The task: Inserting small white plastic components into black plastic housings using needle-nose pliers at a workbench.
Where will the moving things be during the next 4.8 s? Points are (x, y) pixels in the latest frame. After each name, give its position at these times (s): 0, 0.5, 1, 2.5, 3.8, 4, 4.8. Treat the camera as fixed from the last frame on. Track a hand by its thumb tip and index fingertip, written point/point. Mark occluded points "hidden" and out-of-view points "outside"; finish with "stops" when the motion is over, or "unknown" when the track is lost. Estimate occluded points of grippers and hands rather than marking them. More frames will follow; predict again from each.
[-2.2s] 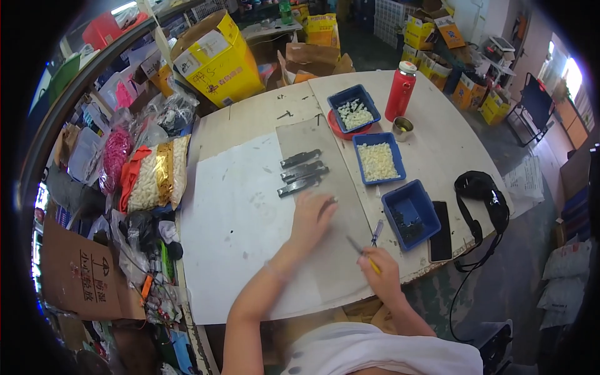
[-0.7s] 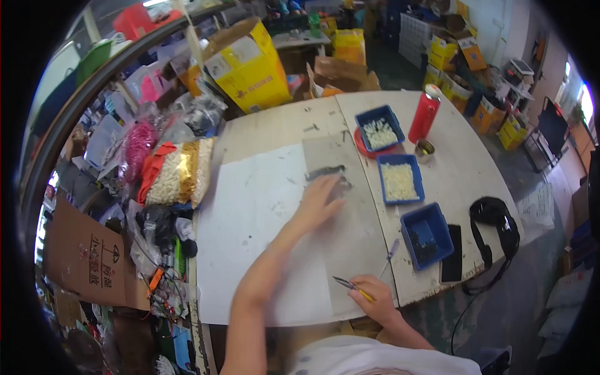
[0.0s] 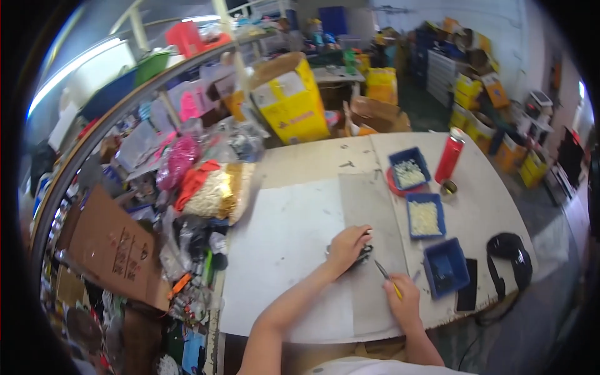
yellow-handled needle-nose pliers: (390, 281) (381, 292) (356, 310) (376, 282) (362, 320) (378, 311) (398, 285)
black plastic housing: (352, 261) (352, 261) (352, 261) (352, 261) (352, 261) (352, 261) (356, 286)
black plastic housing: (351, 268) (351, 268) (351, 268) (356, 268) (338, 327) hidden hidden
black plastic housing: hidden (360, 280) (332, 300) hidden hidden hidden hidden
left hand: (368, 237)/(368, 227) (356, 288)/(357, 280) (332, 306)/(331, 298) (361, 269)/(359, 261) (323, 335)/(330, 334) (285, 364)/(287, 355) (376, 268)/(374, 258)
right hand: (386, 284)/(389, 282) (377, 294)/(383, 293) (349, 312)/(355, 310) (372, 285)/(375, 282) (352, 327)/(361, 322) (374, 316)/(376, 311) (395, 290)/(397, 289)

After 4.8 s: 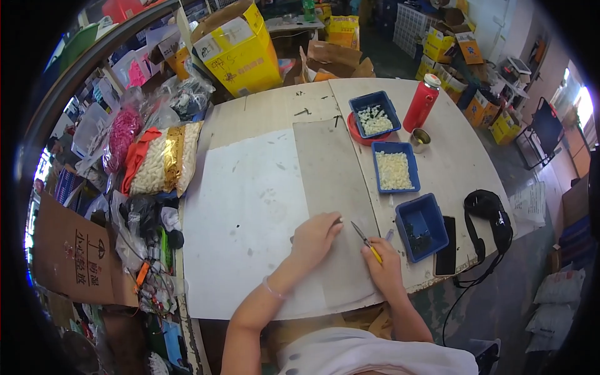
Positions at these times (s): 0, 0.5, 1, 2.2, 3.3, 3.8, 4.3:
yellow-handled needle-nose pliers: (368, 244) (348, 286) (355, 268) (342, 258) (388, 258) (374, 244) hidden
black plastic housing: (304, 222) (304, 222) (304, 222) (306, 263) hidden hidden hidden
black plastic housing: (315, 266) (322, 286) hidden hidden hidden hidden hidden
left hand: (341, 226)/(337, 215) (320, 291)/(326, 287) (275, 341)/(282, 331) (322, 247)/(317, 238) (260, 262)/(264, 245) (271, 138)/(269, 125) (238, 60)/(235, 47)
right hand: (365, 249)/(368, 247) (341, 291)/(348, 285) (350, 273)/(351, 271) (339, 263)/(344, 259) (382, 262)/(390, 251) (369, 249)/(377, 237) (308, 248)/(307, 242)

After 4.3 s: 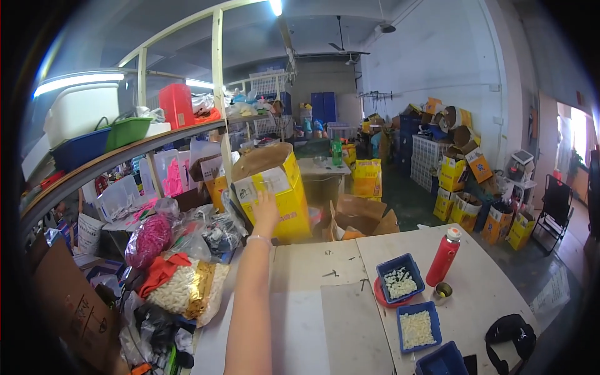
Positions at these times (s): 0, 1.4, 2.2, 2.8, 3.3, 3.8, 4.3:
yellow cardboard box: (272, 192) (282, 241) (287, 282) (289, 289) (283, 282) (295, 287) (306, 275)
left hand: (273, 206)/(271, 192) (295, 309)/(296, 302) (313, 363)/(311, 363) outside/(312, 364) outside outside/(320, 363) (326, 340)/(332, 337)

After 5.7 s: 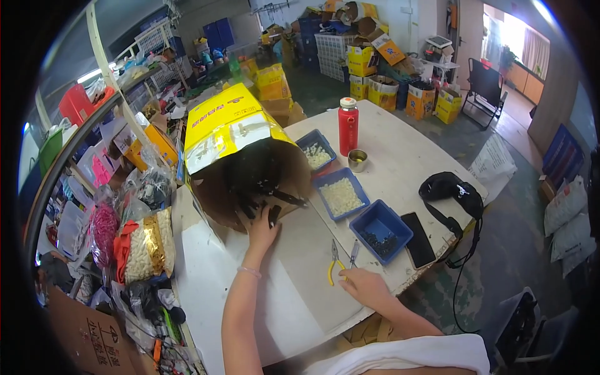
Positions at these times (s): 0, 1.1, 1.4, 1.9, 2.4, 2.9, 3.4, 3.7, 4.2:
blue tray partly filled with white parts: (315, 152) (315, 152) (319, 148) (343, 177) (370, 260) (300, 297) (295, 296) stops
bunch of black plastic housings: (249, 202) (249, 202) (249, 202) (249, 202) (249, 202) (249, 202) (251, 211) (235, 221) (239, 248)
left hand: (278, 223)/(268, 204) (284, 230)/(273, 214) (285, 232)/(275, 217) (277, 231)/(268, 215) (280, 233)/(274, 215) (259, 228)/(270, 211) (257, 218)/(256, 208) (223, 213)/(225, 212) (245, 241)/(233, 236)
right hand: (342, 283)/(344, 276) (344, 152)/(346, 145) (330, 146)/(329, 140) (373, 171)/(367, 153) (392, 256)/(393, 237) (322, 294)/(319, 271) (348, 267)/(349, 254) (329, 273)/(339, 267) (327, 277)/(337, 273)

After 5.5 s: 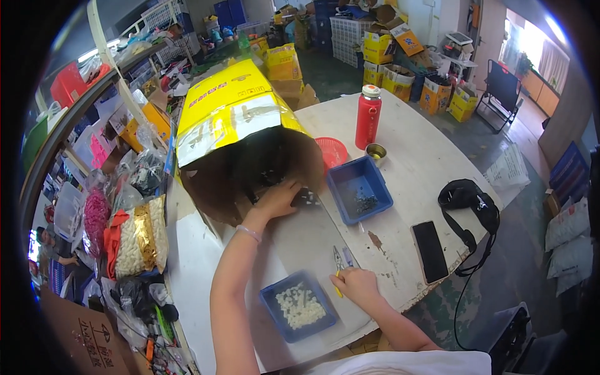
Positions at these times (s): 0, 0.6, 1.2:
yellow-handled needle-nose pliers: (338, 273) (340, 268) (352, 257)
bunch of black plastic housings: (298, 196) (219, 257) (245, 306)
left hand: (296, 207)/(300, 186) (227, 256)/(221, 245) (256, 311)/(241, 302)
right hand: (331, 278)/(342, 281) (337, 280)/(345, 280) (371, 266)/(372, 281)

